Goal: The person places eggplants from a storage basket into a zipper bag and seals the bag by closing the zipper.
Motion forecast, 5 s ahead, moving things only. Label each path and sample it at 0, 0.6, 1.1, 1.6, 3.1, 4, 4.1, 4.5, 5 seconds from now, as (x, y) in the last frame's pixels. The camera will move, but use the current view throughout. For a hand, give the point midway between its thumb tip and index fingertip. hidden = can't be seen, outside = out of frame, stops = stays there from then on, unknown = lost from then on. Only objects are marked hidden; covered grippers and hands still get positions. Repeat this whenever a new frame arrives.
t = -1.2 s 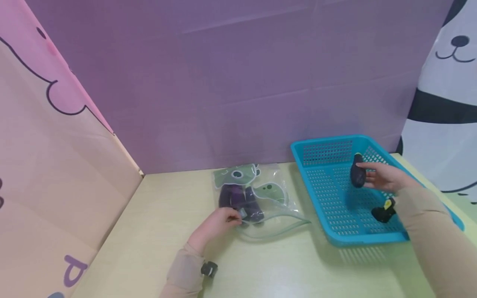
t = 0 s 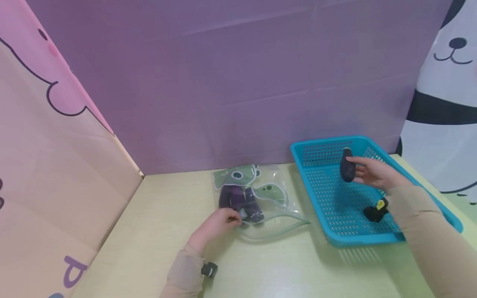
dark purple eggplant: (347, 166) (338, 164) (324, 166) (315, 174) (287, 204) (283, 236) (283, 236) (286, 240) (275, 243)
right hand: (350, 158) (337, 155) (324, 161) (315, 168) (281, 194) (275, 233) (276, 234) (279, 238) (269, 239)

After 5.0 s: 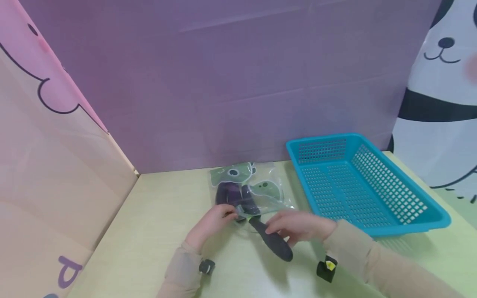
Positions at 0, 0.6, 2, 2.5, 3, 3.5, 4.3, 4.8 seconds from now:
dark purple eggplant: (272, 239) (268, 234) (268, 218) (267, 214) (266, 211) (262, 208) (259, 205) (257, 204)
right hand: (266, 235) (264, 226) (270, 211) (268, 205) (265, 201) (261, 198) (259, 195) (259, 193)

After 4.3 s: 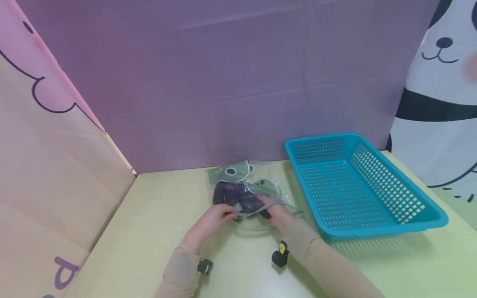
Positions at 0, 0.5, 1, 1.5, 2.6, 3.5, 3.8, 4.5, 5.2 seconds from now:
right hand: (257, 194) (258, 192) (255, 190) (256, 190) (254, 194) (255, 196) (256, 198) (257, 217) (264, 216)

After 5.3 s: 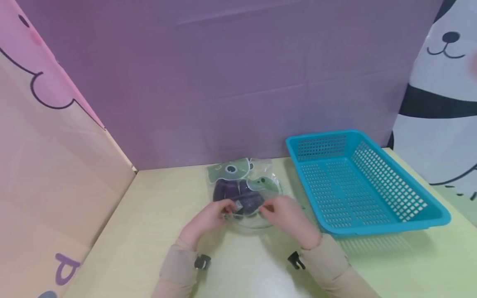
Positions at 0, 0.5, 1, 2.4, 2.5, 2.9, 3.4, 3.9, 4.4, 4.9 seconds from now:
left hand: (233, 214) (229, 208) (226, 206) (224, 207) (225, 208) stops
right hand: (262, 212) (248, 212) (249, 214) (226, 208) (227, 208) (228, 210) (229, 210) (233, 210) (236, 213) (239, 214)

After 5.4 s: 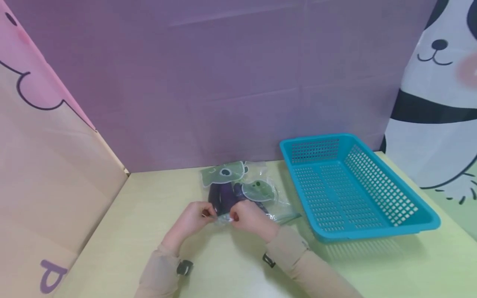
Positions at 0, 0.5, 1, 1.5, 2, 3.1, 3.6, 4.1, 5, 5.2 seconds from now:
left hand: (217, 218) (214, 220) (211, 222) (211, 221) (209, 222) (208, 221) (207, 221) (206, 220) stops
right hand: (233, 221) (236, 224) (240, 226) (245, 228) (249, 226) (252, 225) (255, 225) (257, 225) stops

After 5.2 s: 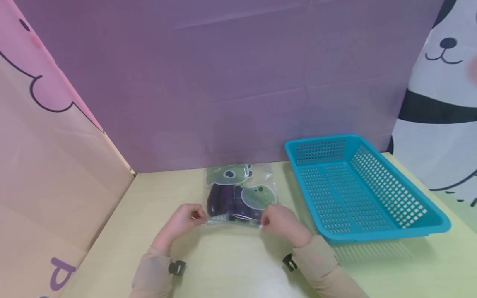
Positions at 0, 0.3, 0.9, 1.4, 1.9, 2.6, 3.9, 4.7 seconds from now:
left hand: (207, 221) (206, 221) (204, 221) (204, 221) (204, 222) (203, 221) (199, 224) (198, 226)
right hand: (264, 228) (265, 228) (266, 229) (269, 228) (276, 226) (277, 221) (286, 220) (287, 221)

